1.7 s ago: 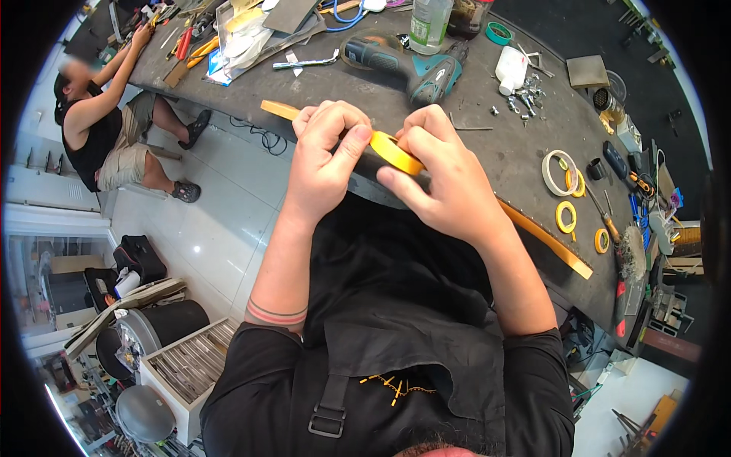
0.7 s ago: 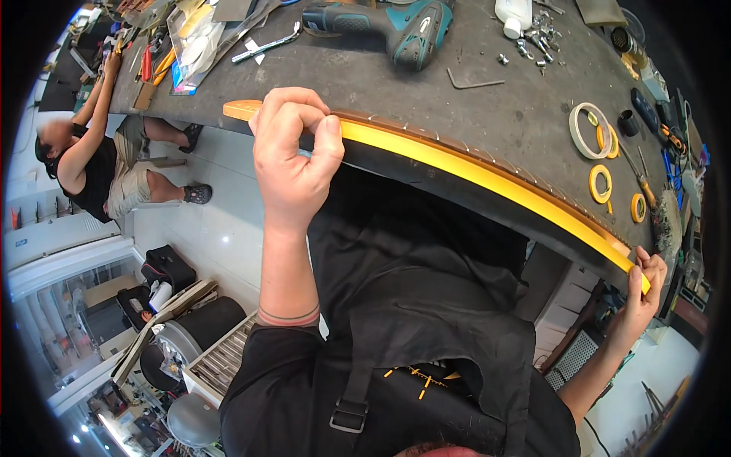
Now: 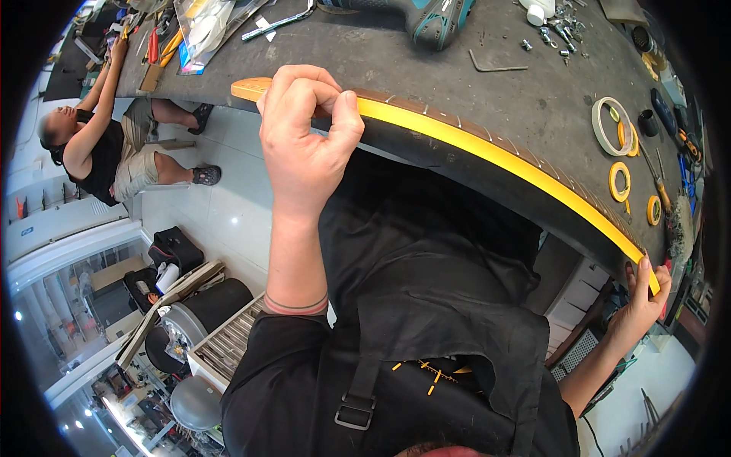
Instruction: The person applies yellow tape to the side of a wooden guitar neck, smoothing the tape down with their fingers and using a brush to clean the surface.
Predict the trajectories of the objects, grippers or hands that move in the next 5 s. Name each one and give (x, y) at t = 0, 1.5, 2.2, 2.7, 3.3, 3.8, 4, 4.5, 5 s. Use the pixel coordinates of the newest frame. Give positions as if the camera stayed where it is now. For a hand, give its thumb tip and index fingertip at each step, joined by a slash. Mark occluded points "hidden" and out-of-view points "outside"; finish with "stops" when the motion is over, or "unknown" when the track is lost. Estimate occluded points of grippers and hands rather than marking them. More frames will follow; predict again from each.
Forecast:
left hand: (351, 99)/(336, 108) (349, 93)/(333, 106) (344, 90)/(333, 102) (347, 90)/(333, 102) (339, 88)/(319, 99) (350, 93)/(375, 85) (349, 102)/(378, 91) (348, 100)/(373, 99) (352, 101)/(379, 94)

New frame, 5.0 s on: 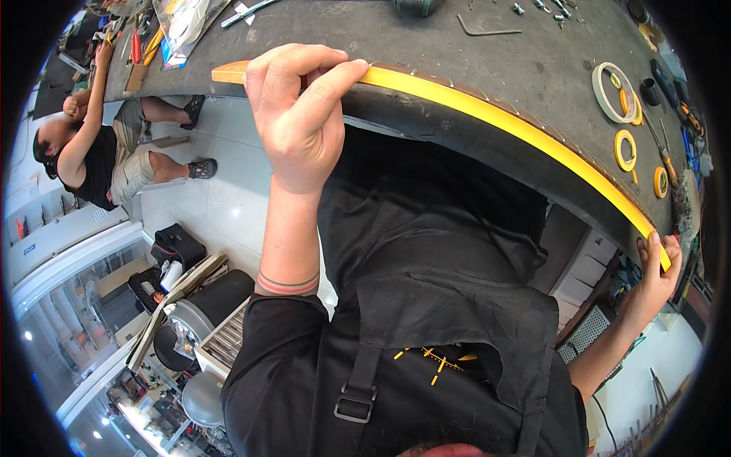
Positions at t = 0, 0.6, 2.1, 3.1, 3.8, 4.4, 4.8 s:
wooden guitar neck: (474, 98) (474, 100) (496, 110) (495, 108) (498, 107) (502, 113) (510, 117)
left hand: (336, 73)/(362, 62) (361, 95)/(379, 70) (416, 104)/(452, 83) (417, 101)/(443, 85) (406, 104)/(444, 86) (434, 114)/(478, 98) (446, 117)/(492, 103)
right hand: (658, 236)/(655, 257) (658, 236)/(656, 247) (658, 229)/(656, 241) (665, 237)/(660, 246) (661, 229)/(658, 238) stops

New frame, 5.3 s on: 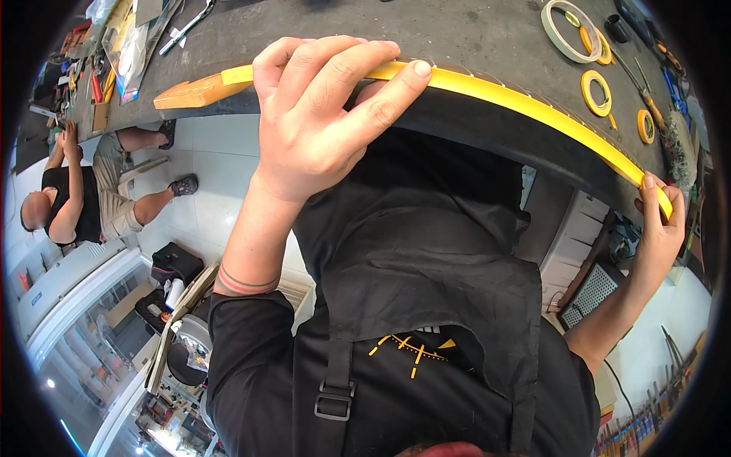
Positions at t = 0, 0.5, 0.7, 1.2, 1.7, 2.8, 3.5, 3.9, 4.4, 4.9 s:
wooden guitar neck: (448, 78) (462, 81) (471, 85) (490, 88) (503, 96) (550, 114) (549, 115) (569, 124) (483, 95) (498, 97)
yellow masking tape roll: (664, 203) (660, 207) (659, 208) (659, 208) (655, 203) (652, 200) (650, 198) (648, 198) (645, 197) (643, 195)
left hand: (374, 95)/(425, 70) (401, 98)/(445, 76) (412, 100)/(453, 79) (432, 103)/(475, 85) (438, 108)/(487, 89) (491, 124)/(546, 111) (523, 129)/(574, 126) (542, 144)/(591, 137) (558, 153)/(605, 146) (569, 157)/(610, 151)
right hand: (650, 174)/(649, 191) (646, 180)/(645, 194) (644, 180)/(645, 196) (642, 177)/(647, 201) (640, 174)/(647, 200) (638, 169)/(645, 194) (635, 169)/(644, 188) (634, 171)/(645, 189) stops

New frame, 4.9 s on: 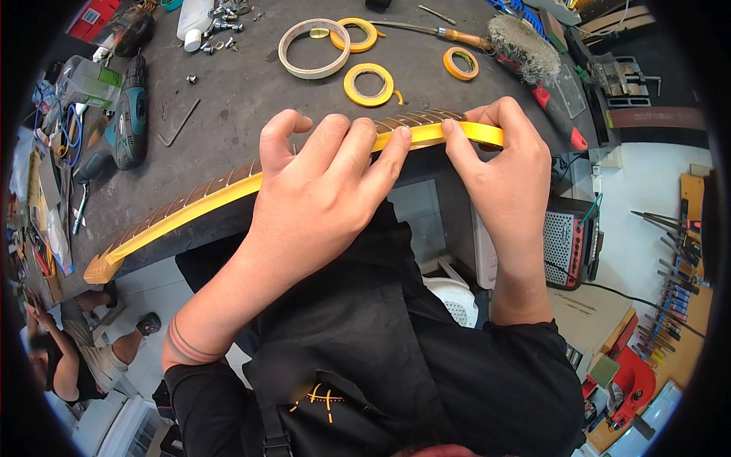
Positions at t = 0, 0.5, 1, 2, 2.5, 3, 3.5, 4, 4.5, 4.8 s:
wooden guitar neck: (254, 178) (269, 170) (284, 165) (274, 159) (264, 156) (252, 151) (301, 135) (207, 166) (207, 162) (199, 168)
yellow masking tape roll: (483, 135) (483, 135) (483, 133) (479, 121) (479, 110) (478, 99) (478, 97) (488, 95) (487, 87) (490, 87)
left hand: (361, 171)/(399, 132) (374, 168)/(407, 130) (386, 164)/(413, 129) (382, 158)/(410, 115) (364, 151)/(395, 109) (339, 158)/(364, 106) (289, 184)/(283, 125) (282, 182)/(256, 123) (287, 178)/(253, 123) (158, 221)/(120, 197)
right hand: (449, 125)/(481, 127) (451, 123)/(482, 126) (450, 123)/(482, 126) (447, 113)/(483, 118) (450, 106)/(485, 105) (447, 96)/(480, 86) (447, 93)/(481, 86) (453, 92)/(488, 92) (460, 86)/(492, 87) (460, 83)/(494, 87)

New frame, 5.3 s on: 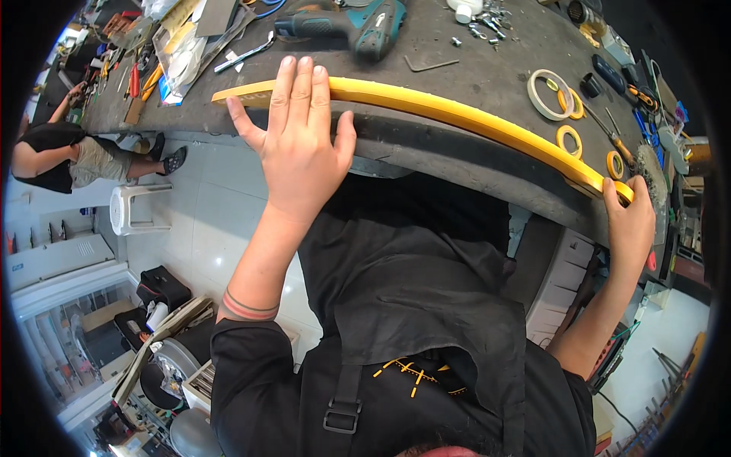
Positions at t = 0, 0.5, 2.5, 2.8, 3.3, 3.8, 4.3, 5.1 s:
wooden guitar neck: (436, 109) (479, 123) (530, 147) (529, 147) (529, 148) (530, 149) (533, 143) (517, 140)
yellow masking tape roll: (624, 193) (613, 190) (621, 214) (619, 214) (616, 210) (608, 213) (618, 198) (587, 222)
left hand: (332, 108)/(323, 69) (543, 170)/(580, 148) (563, 195)/(583, 184) (559, 191)/(584, 184) (560, 197)/(601, 197) (558, 195)/(599, 195) (566, 184)/(601, 172) (572, 185)/(596, 184)
right hand: (609, 180)/(625, 193) (604, 179)/(618, 184) (607, 205)/(603, 212) (606, 205)/(602, 211) (604, 202)/(600, 208) (601, 194)/(596, 210) (611, 197)/(614, 191) (580, 204)/(590, 204)

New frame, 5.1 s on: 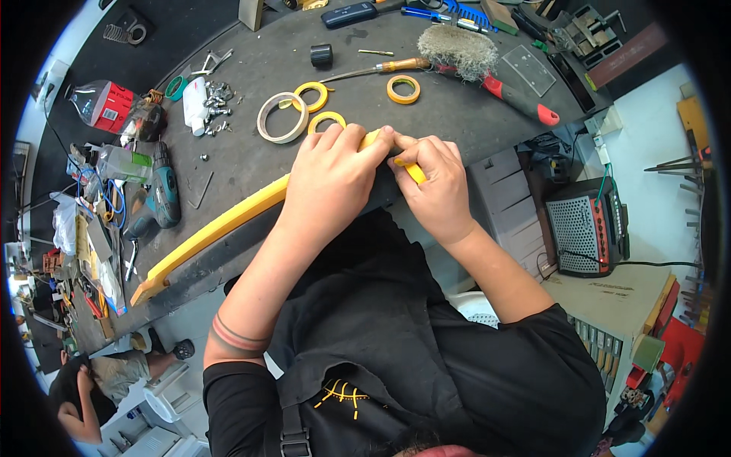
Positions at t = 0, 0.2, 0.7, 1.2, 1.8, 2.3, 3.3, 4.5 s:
wooden guitar neck: (272, 194) (264, 200) (228, 223) (243, 215) (246, 211) (248, 236) (246, 228) (206, 264)
yellow masking tape roll: (413, 171) (410, 169) (411, 183) (421, 180) (422, 181) (442, 193) (251, 187) (218, 242)
left hand: (365, 161)/(384, 136) (356, 162)/(368, 139) (307, 190)/(306, 168) (313, 200)/(320, 161) (190, 263)/(171, 238) (185, 295)/(172, 279) (210, 253)/(193, 243) (189, 279)/(177, 271)
right hand: (394, 163)/(398, 156) (390, 160)/(399, 157) (392, 171)/(398, 172) (398, 169)/(405, 173) (392, 172)/(410, 177) (421, 175)/(432, 175) (261, 187)/(229, 172) (229, 238)/(199, 229)

